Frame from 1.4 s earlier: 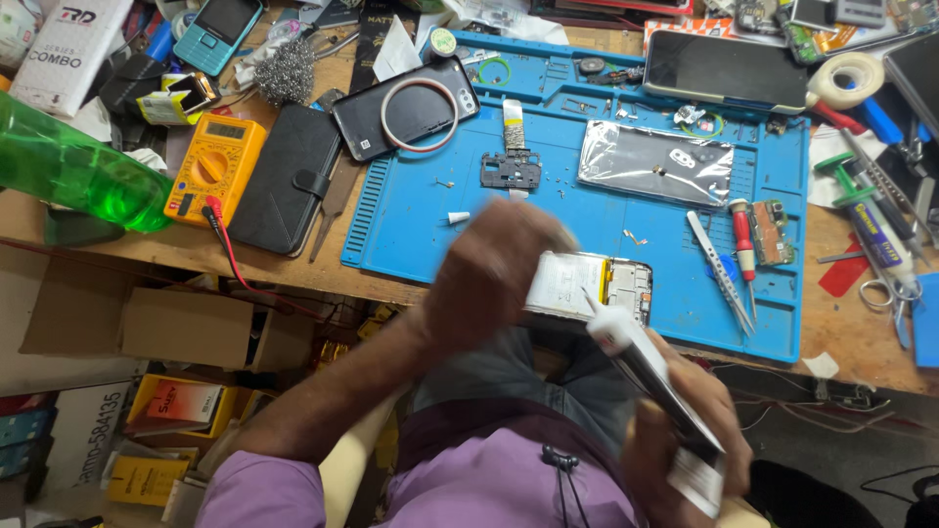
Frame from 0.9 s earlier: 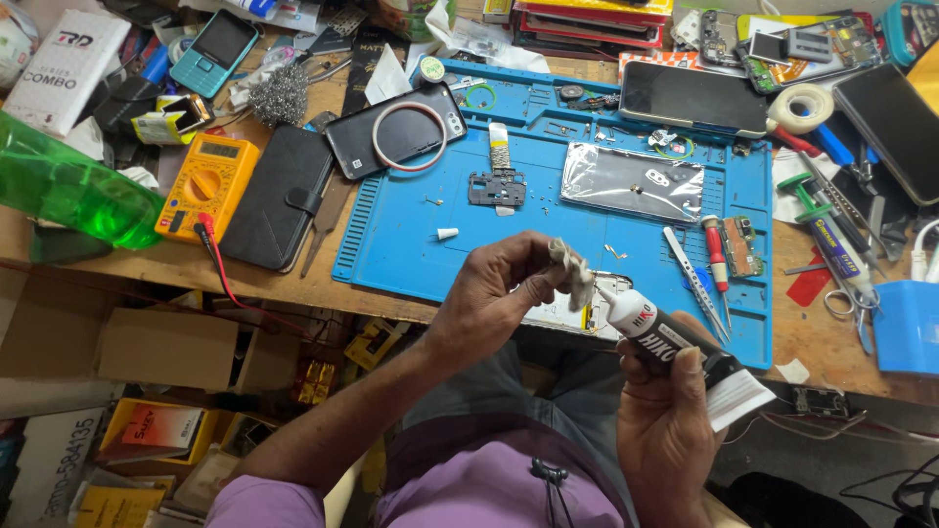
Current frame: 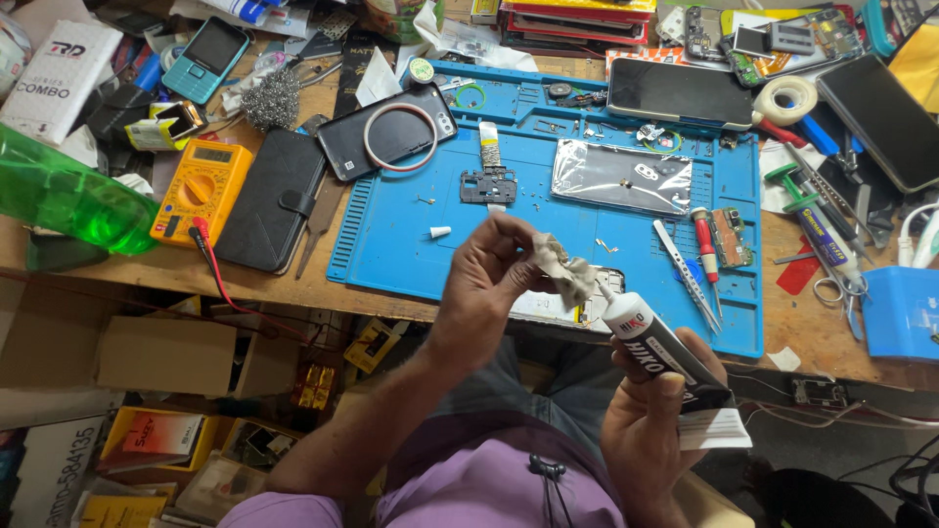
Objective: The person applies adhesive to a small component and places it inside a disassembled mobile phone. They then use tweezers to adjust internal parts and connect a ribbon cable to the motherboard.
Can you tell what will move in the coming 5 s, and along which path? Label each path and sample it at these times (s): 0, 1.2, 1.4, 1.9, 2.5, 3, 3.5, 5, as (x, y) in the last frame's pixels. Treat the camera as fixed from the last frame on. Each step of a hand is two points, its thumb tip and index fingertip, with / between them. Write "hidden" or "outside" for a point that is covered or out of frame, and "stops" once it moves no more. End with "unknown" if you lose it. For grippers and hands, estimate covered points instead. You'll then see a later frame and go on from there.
black and white glue tube: (668, 367) (619, 392) (655, 398) (707, 356) (693, 327) (698, 325) (700, 331) (700, 341)
crumpled grey rag: (563, 270) (550, 311) (541, 291) (356, 179) (355, 153) stops
small white glue cap: (440, 232) (440, 232) (440, 232) (440, 232) (515, 237) (615, 251) (619, 253) (609, 257)
left hand: (542, 260)/(542, 246) (547, 299)/(554, 292) (537, 277)/(545, 283) (363, 173)/(361, 156) (514, 235)/(512, 219) (592, 242)/(602, 244) (597, 248)/(604, 249) (589, 250)/(594, 251)
right hand: (678, 384)/(678, 341) (603, 392)/(633, 366) (649, 401)/(680, 362) (713, 363)/(702, 334) (727, 333)/(701, 303) (693, 336)/(707, 301) (692, 339)/(707, 306) (688, 349)/(722, 322)

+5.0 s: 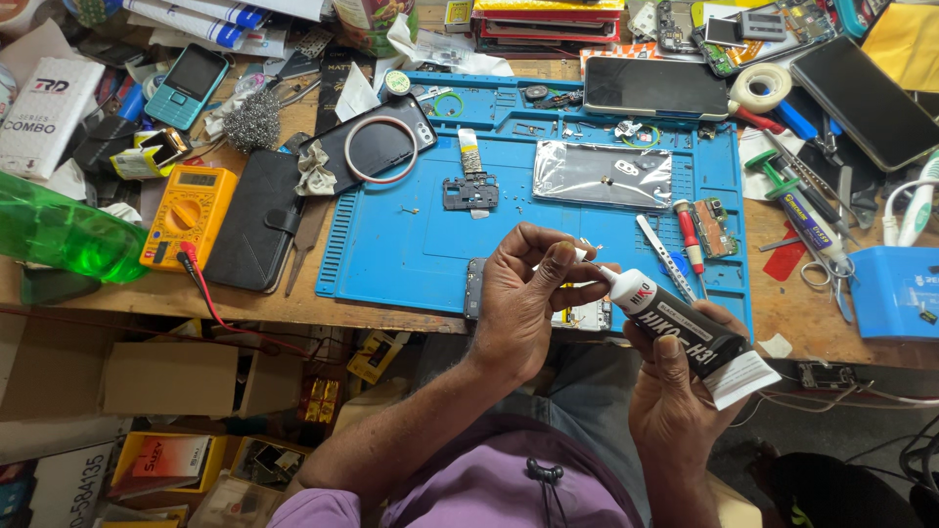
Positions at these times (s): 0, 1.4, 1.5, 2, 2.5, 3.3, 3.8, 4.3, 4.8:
black and white glue tube: (682, 331) (682, 336) (681, 336) (687, 332) (678, 319) (573, 288) (547, 113) (545, 65) (551, 75)
small white glue cap: (580, 254) (577, 257) (578, 255) (577, 255) (581, 266) (615, 310) (672, 107) (602, 25) (603, 48)
left hand: (562, 248)/(568, 248) (560, 250)/(565, 248) (560, 249)/(565, 247) (560, 251)/(566, 247) (570, 263)/(572, 255) (598, 304)/(597, 295) (569, 145)/(562, 72) (568, 85)/(552, 52) (567, 102)/(554, 73)
right hand: (671, 341)/(704, 311) (667, 345)/(704, 314) (664, 347)/(705, 316) (671, 340)/(701, 309) (671, 330)/(683, 292) (642, 359)/(664, 309) (675, 126)/(675, 97) (622, 22)/(608, 18) (618, 54)/(603, 48)

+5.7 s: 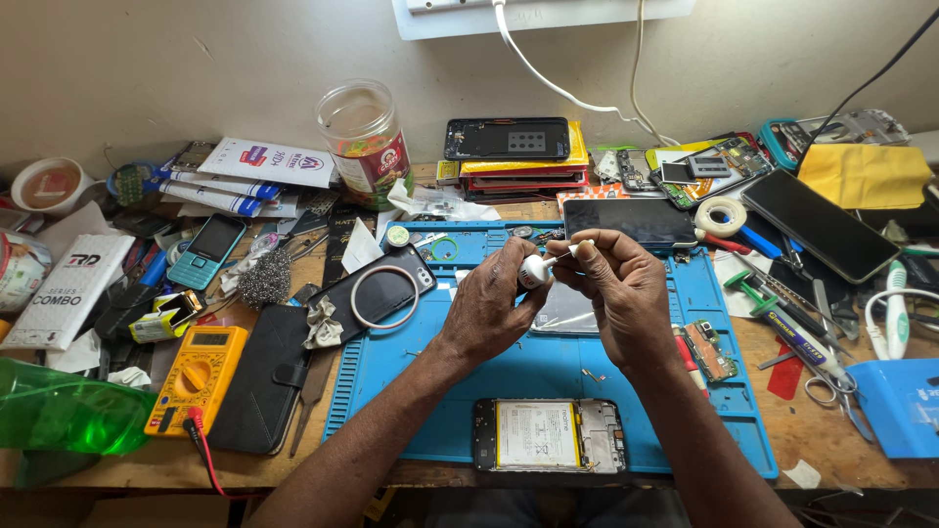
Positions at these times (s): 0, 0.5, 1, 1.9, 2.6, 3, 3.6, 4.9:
black and white glue tube: (530, 274) (532, 279) (530, 277) (539, 274) (409, 380) (388, 385) stops
small white glue cap: (574, 249) (574, 256) (570, 262) (557, 273) (445, 361) stops
perforated steel tweezers: (675, 437) (675, 437) (675, 437) (675, 437) (675, 437) (675, 437) (675, 437) (738, 438)
left hand: (551, 284)/(536, 262) (551, 291)/(536, 266) (535, 289)/(530, 260) (536, 299)/(532, 269) (443, 413)/(432, 348) (573, 406)/(580, 374) (560, 409)/(615, 414) (571, 404)/(605, 398)
right hand: (586, 249)/(572, 241) (585, 252)/(572, 243) (578, 258)/(569, 251) (559, 268)/(561, 265) (638, 415)/(623, 407) (631, 419)/(631, 407) (701, 438)/(689, 407) (721, 441)/(726, 406)

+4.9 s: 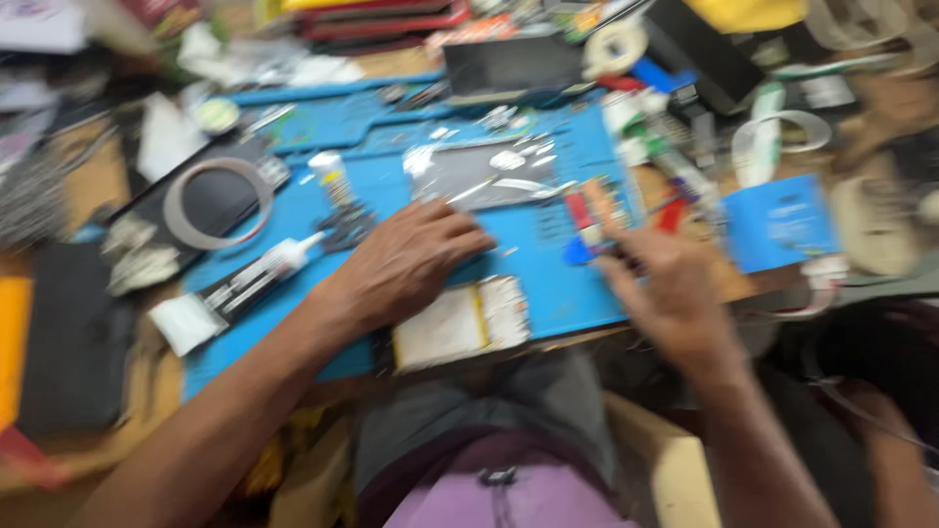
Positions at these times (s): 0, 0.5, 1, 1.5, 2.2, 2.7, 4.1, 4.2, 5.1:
perforated steel tweezers: (616, 252) (738, 214) (670, 213) (653, 209) stops
long perforated steel tweezers: (670, 112) (670, 112) (670, 112) (670, 112) (670, 112) (806, 15) (670, 138) stops
plain fine-tipped steel tweezers: hidden hidden hidden hidden hidden hidden (726, 133) (738, 162) (736, 264)
left hand: (453, 261)/(488, 244) (451, 255)/(492, 232) (471, 242)/(514, 222) (458, 251)/(501, 225) (459, 250)/(507, 224) (461, 257)/(509, 230) (462, 254)/(507, 233) (464, 256)/(509, 234) (465, 269)/(520, 251)
right hand: (601, 257)/(603, 222) (743, 201)/(740, 183) (676, 226)/(672, 185) (789, 156)/(794, 124) (705, 112)/(690, 90) (783, 71)/(770, 17) (720, 134)/(728, 93) (722, 150)/(722, 112) (690, 262)/(707, 256)

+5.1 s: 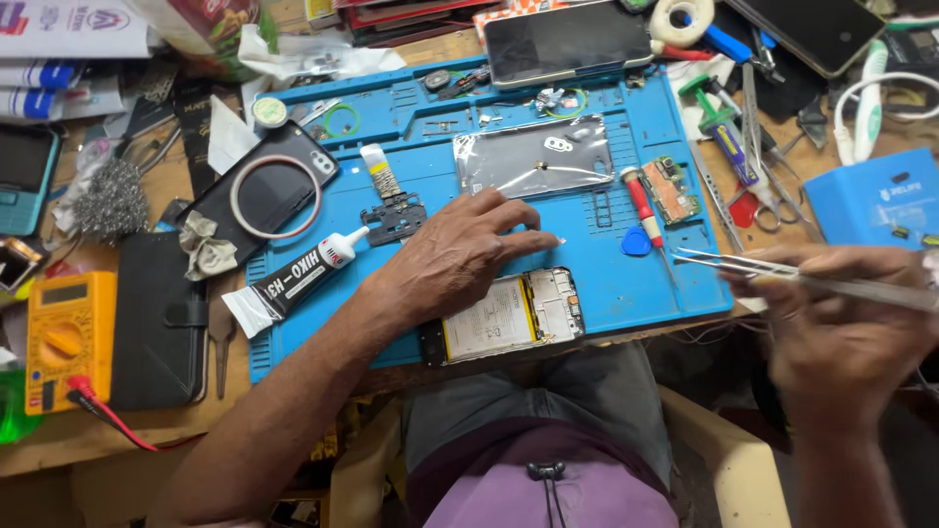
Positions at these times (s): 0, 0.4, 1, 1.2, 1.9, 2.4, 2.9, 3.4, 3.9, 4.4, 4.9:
plain fine-tipped steel tweezers: (807, 279) (640, 318) (627, 313) (624, 313) (621, 313) stops
right hand: (750, 271)/(772, 266) (600, 287)/(605, 271) (590, 285)/(593, 269) stops

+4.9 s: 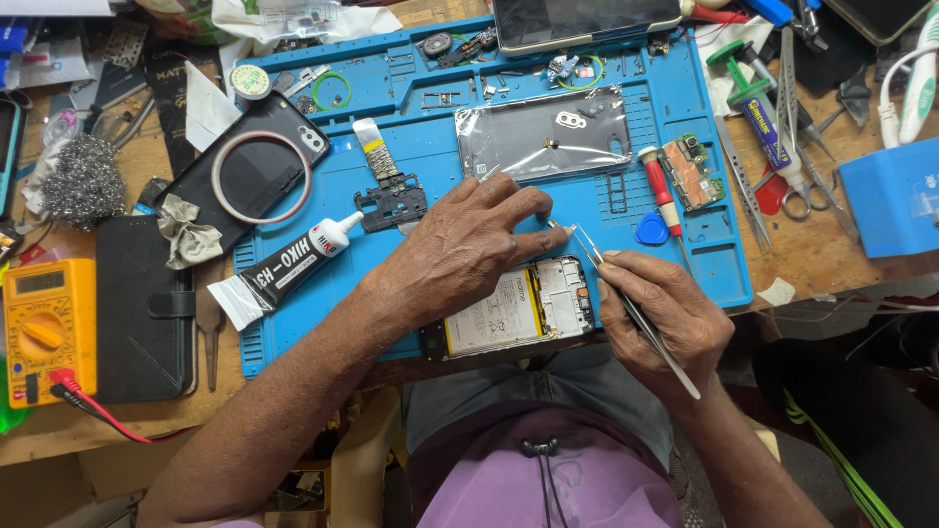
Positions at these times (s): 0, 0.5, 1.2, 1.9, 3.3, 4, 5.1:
plain fine-tipped steel tweezers: (637, 314) (638, 314) (638, 315) (670, 311) (646, 307) (605, 373) (605, 373)
opened phone with exposed battery: (505, 307) (505, 307) (505, 307) (505, 307) (505, 307) (485, 315) (485, 288)
tiny flex component: (571, 229) (571, 229) (571, 229) (571, 229) hidden (533, 269) (540, 233)
left hand: (511, 249)/(568, 233) (506, 253)/(568, 233) (505, 252)/(568, 232) (523, 234)/(558, 222) (536, 236)/(532, 227) (484, 377)/(487, 293) (469, 344)/(481, 272)
right hand: (603, 281)/(606, 265) (602, 281)/(608, 265) (602, 280)/(608, 264) (631, 270)/(649, 251) (623, 240)/(654, 239) (560, 260)/(549, 247) (540, 246)/(556, 225)

